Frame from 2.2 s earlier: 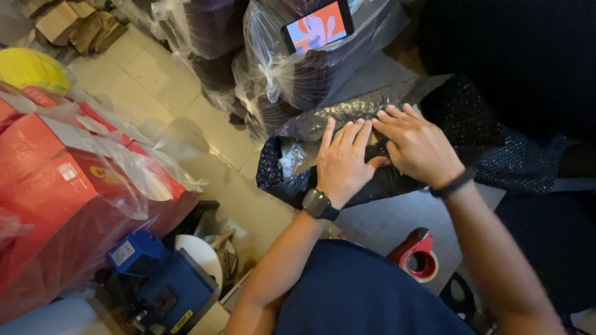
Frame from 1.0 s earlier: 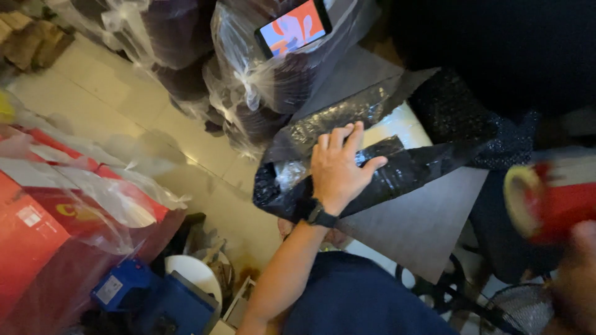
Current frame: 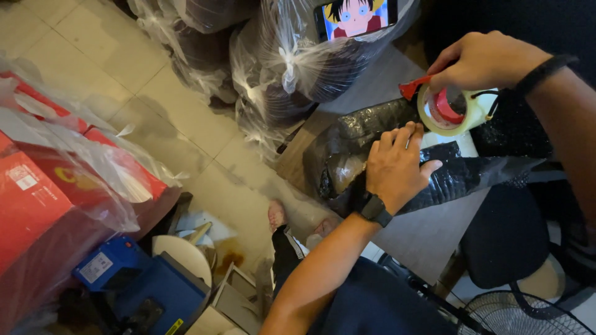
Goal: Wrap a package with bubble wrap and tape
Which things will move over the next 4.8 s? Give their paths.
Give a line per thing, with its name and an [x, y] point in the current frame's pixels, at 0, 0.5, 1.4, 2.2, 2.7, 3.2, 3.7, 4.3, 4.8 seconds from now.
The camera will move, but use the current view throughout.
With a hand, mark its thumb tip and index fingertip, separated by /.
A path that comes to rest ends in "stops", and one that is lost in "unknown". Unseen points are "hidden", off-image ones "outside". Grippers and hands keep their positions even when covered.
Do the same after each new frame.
red tape dispenser with tape roll: [447, 104] [502, 113] [588, 273] [569, 269] [565, 270] [556, 264] [541, 261] [519, 281] [521, 276]
left hand: [439, 163]/[419, 126] [444, 165]/[422, 126] [550, 254]/[546, 247] [514, 239]/[508, 248] [525, 268]/[508, 244] [516, 263]/[498, 234] [498, 254]/[490, 236] [475, 252]/[473, 243] [483, 239]/[473, 243]
right hand: [430, 86]/[434, 74] [502, 95]/[480, 75] outside [581, 312]/outside [577, 312]/outside [559, 306]/[590, 263] [541, 304]/[569, 260] [534, 319]/[532, 279] [529, 306]/[538, 283]

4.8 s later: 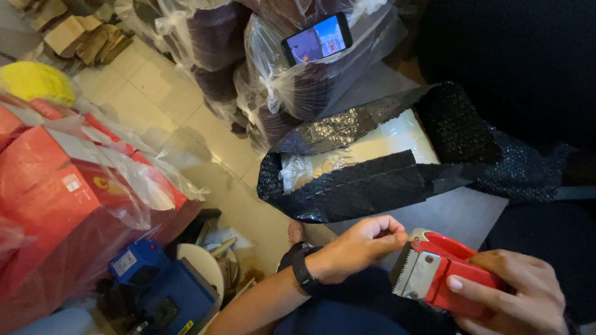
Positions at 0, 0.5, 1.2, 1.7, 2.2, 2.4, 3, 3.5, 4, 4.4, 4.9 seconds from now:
red tape dispenser with tape roll: [440, 272] [445, 266] [454, 248] [425, 203] [424, 200] [428, 197] [418, 208] [437, 266] [444, 270] [436, 262] [428, 265]
left hand: [407, 235]/[404, 240] [413, 224]/[411, 233] [340, 55]/[334, 66] [360, 114]/[359, 121] [337, 140]/[331, 149] [372, 233]/[372, 219] [382, 194]/[390, 169] [373, 188]/[383, 164] [376, 189]/[382, 165] [375, 190]/[380, 162] [376, 191]/[385, 166]
right hand: [449, 305]/[449, 277] [450, 297]/[452, 270] [449, 305]/[458, 233] [410, 231]/[425, 187] [414, 223]/[431, 185] [417, 217]/[433, 183] [408, 232]/[421, 202] [424, 292]/[441, 261] [429, 298]/[449, 265] [421, 288]/[439, 259] [418, 290]/[430, 265]

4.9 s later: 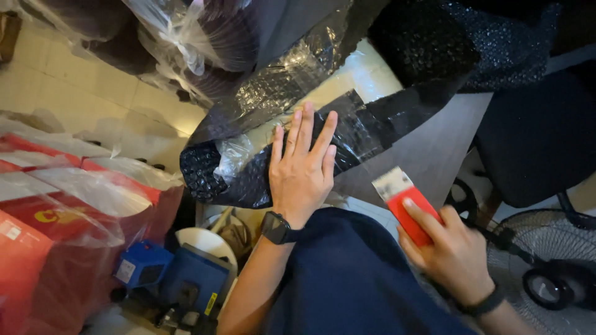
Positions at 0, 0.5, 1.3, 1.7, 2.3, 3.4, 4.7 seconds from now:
package in black bubble wrap: [317, 112] [320, 105] [315, 113] [302, 113] [275, 109] [302, 110] [288, 115]
red tape dispenser with tape roll: [408, 207] [411, 193] [403, 174] [403, 174] [403, 174] [403, 174] [430, 156]
left hand: [333, 148]/[335, 115] [361, 174]/[377, 149] [308, 33]/[299, 26] [379, 35]/outside [332, 51]/[340, 56] [354, 90]/[337, 49] [375, 126]/[330, 47]
right hand: [402, 234]/[411, 206] [396, 187]/[401, 176] [418, 120]/[466, 82] [397, 97]/[414, 67] [374, 113]/[374, 86] [369, 155]/[373, 129] [431, 167]/[445, 147]

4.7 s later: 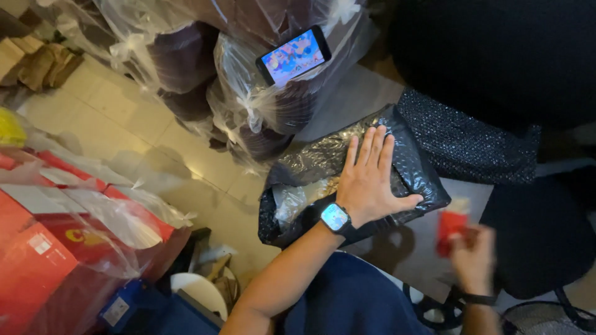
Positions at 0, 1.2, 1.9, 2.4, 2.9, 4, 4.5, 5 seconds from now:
package in black bubble wrap: [349, 179] [338, 172] [342, 175] [343, 177] [352, 181] [348, 186] [354, 191] [355, 184]
red tape dispenser with tape roll: [453, 231] [392, 90] [408, 102] [423, 125] [494, 236] [455, 237] [457, 234] [457, 264]
left hand: [421, 198]/[389, 134] [412, 189]/[385, 132] [420, 192]/[392, 135] [419, 192]/[390, 134] [419, 192]/[390, 131] [383, 111]/[374, 118] [431, 111]/[419, 92] [425, 113]/[415, 100]
right hand: [455, 240]/[466, 225] [383, 82]/[375, 65] [382, 95]/[380, 89] [411, 116]/[411, 101] [488, 249]/[484, 203] [450, 258]/[466, 228] [452, 253]/[466, 227] [451, 288]/[465, 258]

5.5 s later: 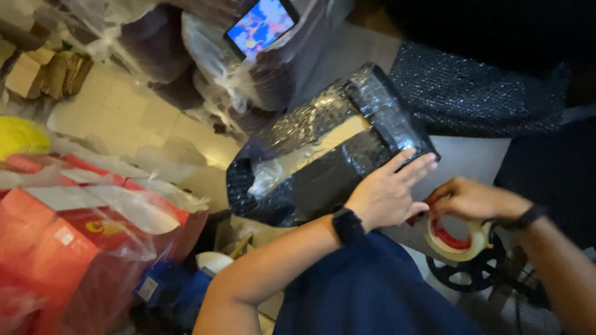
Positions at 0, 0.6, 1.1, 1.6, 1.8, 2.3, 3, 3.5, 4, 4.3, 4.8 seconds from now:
package in black bubble wrap: [331, 149] [327, 150] [327, 150] [339, 158] [338, 158] [344, 157] [335, 148] [326, 155] [335, 151] [337, 151] [360, 153]
red tape dispenser with tape roll: [452, 228] [445, 258] [427, 234] [431, 224] [426, 221] [435, 244] [421, 240] [450, 211] [421, 200] stops
left hand: [428, 215]/[416, 195] [412, 225]/[416, 217] [359, 125]/[368, 121] [345, 84]/[338, 81] [347, 81]/[333, 54] [382, 81]/[381, 56] [402, 213]/[416, 192] [212, 114]/[238, 105] [247, 133]/[270, 128] [249, 148]/[272, 137] [317, 254]/[301, 197]
right hand: [435, 209]/[428, 216] [457, 300]/[452, 254] [410, 258]/[430, 221] [425, 245]/[434, 213] [419, 237]/[429, 208] [426, 263]/[439, 233] [410, 250]/[406, 219] [429, 225]/[460, 202] [400, 203]/[409, 194] [401, 174]/[418, 146] [393, 242]/[395, 202]

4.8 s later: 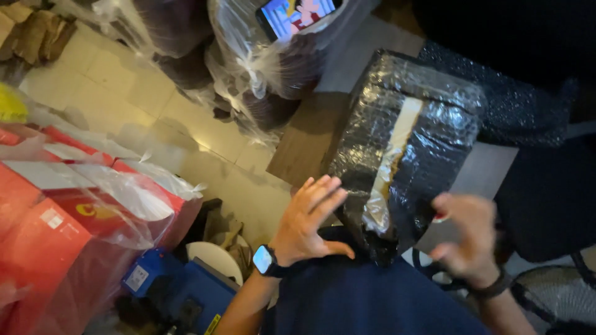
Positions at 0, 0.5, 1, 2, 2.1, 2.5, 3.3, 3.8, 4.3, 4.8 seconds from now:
package in black bubble wrap: [405, 149] [411, 142] [411, 142] [406, 115] [394, 115] [391, 118] [393, 118] [386, 122] [370, 146] [346, 120]
red tape dispenser with tape roll: [441, 214] [441, 214] [441, 214] [441, 214] [441, 214] [441, 214] [433, 194] [534, 131] [317, 91] [374, 123]
left hand: [354, 252]/[343, 191] [359, 197]/[354, 190] [363, 177]/[354, 178] [355, 123]/[346, 121] [343, 116]/[333, 108] [359, 136]/[344, 121] [381, 173]/[348, 129] [378, 174]/[344, 131] [366, 175]/[337, 134] [352, 173]/[334, 131]
right hand: [437, 244]/[440, 203] [406, 222]/[412, 215] [415, 204]/[423, 203] [409, 172]/[438, 151] [389, 169]/[419, 154] [389, 172]/[415, 159] [424, 200]/[439, 187] [509, 162]/[540, 122] [325, 87]/[317, 59] [419, 104]/[385, 77]

